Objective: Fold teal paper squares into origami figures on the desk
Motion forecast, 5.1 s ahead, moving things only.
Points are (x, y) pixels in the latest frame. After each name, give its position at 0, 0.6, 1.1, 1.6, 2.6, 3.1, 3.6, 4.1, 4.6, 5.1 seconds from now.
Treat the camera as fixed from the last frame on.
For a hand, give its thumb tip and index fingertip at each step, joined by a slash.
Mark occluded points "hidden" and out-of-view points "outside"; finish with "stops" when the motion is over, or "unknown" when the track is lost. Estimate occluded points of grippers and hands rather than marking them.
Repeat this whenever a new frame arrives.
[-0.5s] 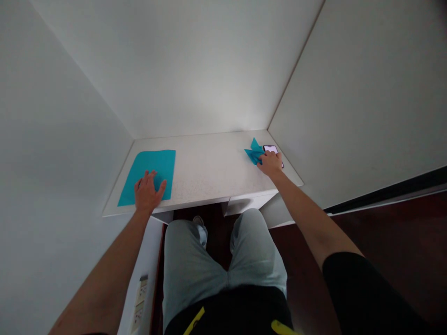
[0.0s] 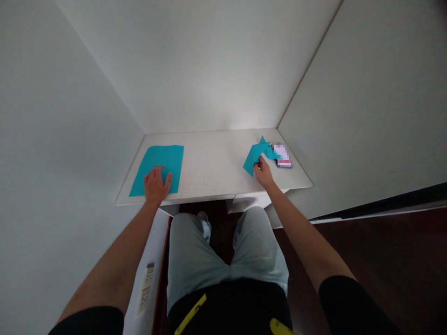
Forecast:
teal origami paper: (254, 158) (225, 183) (221, 188) (222, 185) (224, 181) (229, 177) (230, 174) stops
left hand: (169, 174)/(163, 167) (224, 188)/(215, 166) (216, 180)/(221, 174) (215, 179)/(223, 175) (223, 187)/(222, 175) (218, 180)/(222, 178) (221, 185)/(219, 176) (212, 184)/(221, 182) (218, 182)/(220, 181) (218, 183)/(219, 172)
right hand: (254, 163)/(251, 162) (228, 185)/(224, 178) (225, 182)/(223, 175) (226, 182)/(225, 172) (232, 173)/(236, 173) (242, 168)/(242, 167) (246, 166)/(247, 165) (244, 168)/(241, 166) (241, 172)/(239, 165) (231, 177)/(229, 175)

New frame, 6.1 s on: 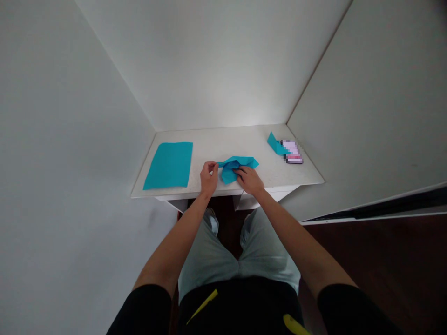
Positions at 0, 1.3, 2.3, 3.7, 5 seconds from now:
left hand: (216, 164)/(215, 164) (223, 174)/(220, 165) (225, 174)/(219, 164) (229, 179)/(216, 163) (231, 180)/(215, 162)
right hand: (237, 176)/(233, 172) (236, 176)/(235, 168) (240, 169)/(246, 154) (219, 156)/(221, 147) (222, 152)/(227, 144)

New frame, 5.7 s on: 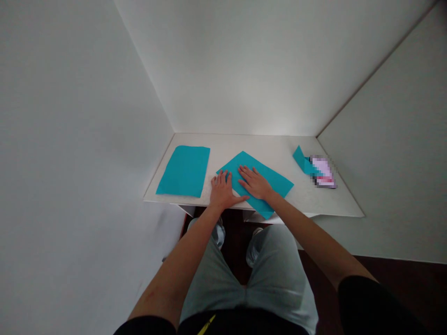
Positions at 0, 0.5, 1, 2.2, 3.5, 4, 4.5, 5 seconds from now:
teal origami paper: (254, 183) (253, 181) (259, 183) (198, 171) (187, 171) stops
teal origami paper: (305, 164) (305, 164) (305, 164) (305, 164) (255, 180) (248, 186) stops
left hand: (247, 194)/(231, 173) (247, 194)/(231, 172) (238, 185)/(232, 172) (181, 170)/(179, 173) (225, 184)/(218, 168) (233, 188)/(239, 183) stops
right hand: (239, 180)/(237, 168) (257, 200)/(262, 180) (276, 204)/(267, 192) (277, 202)/(278, 183) (263, 192)/(257, 190) (259, 191)/(255, 191) (261, 188)/(258, 184) (264, 184)/(264, 179)

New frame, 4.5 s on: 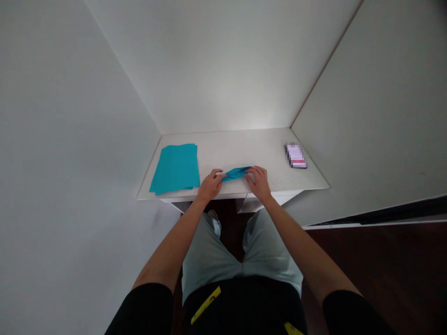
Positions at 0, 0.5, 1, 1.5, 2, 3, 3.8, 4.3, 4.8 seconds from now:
left hand: (219, 179)/(226, 176) (221, 181)/(228, 174) (222, 182)/(224, 178) (224, 180)/(224, 181) (223, 180)/(225, 183) (232, 191)/(231, 185) (231, 188)/(233, 189) (237, 194)/(233, 188) (234, 188)/(238, 188)
right hand: (246, 175)/(243, 173) (249, 172)/(248, 168) (246, 175)/(246, 170) (238, 178)/(235, 171) (233, 170)/(236, 170) (242, 180)/(237, 176) (243, 180)/(238, 170) (250, 177)/(245, 176) (241, 189)/(236, 186)

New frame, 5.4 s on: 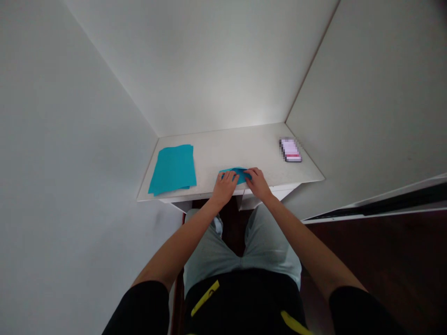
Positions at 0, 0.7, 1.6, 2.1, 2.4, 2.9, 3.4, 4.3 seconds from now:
left hand: (234, 181)/(239, 178) (243, 186)/(246, 179) (244, 186)/(247, 178) (244, 186)/(247, 178) (243, 186)/(248, 178) (245, 187)/(249, 179) (244, 187)/(245, 181) (236, 181)/(235, 156)
right hand: (247, 178)/(242, 173) (247, 173)/(247, 174) (247, 168)/(248, 170) (250, 159)/(252, 161) (251, 150)/(252, 151) (255, 148)/(254, 151) (237, 171)/(234, 167) (249, 182)/(241, 160)

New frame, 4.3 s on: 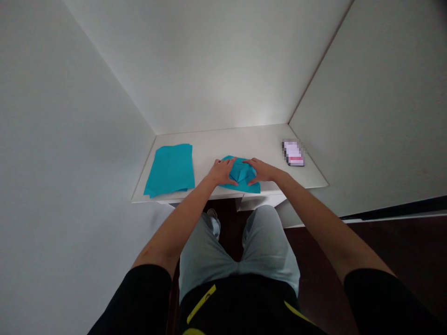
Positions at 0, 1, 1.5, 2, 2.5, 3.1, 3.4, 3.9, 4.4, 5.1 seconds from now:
teal origami paper: (240, 173) (238, 171) (239, 172) (237, 175) (242, 174) (239, 175) (240, 176) (240, 174) (241, 175) (209, 155)
left hand: (236, 183)/(236, 158) (235, 179)/(232, 169) (230, 181)/(226, 171) (231, 184)/(224, 169) (248, 182)/(241, 169) (233, 167)/(220, 157) (236, 167)/(227, 155) (227, 170)/(213, 159) (242, 188)/(235, 170) (185, 158)/(187, 161)
right hand: (249, 185)/(241, 161) (245, 192)/(251, 158) (247, 172)/(256, 160) (243, 173)/(247, 161) (238, 168)/(238, 160) (240, 169)/(247, 155) (241, 168)/(246, 154) (240, 172)/(242, 161) (254, 196)/(260, 169) (280, 216)/(278, 217)

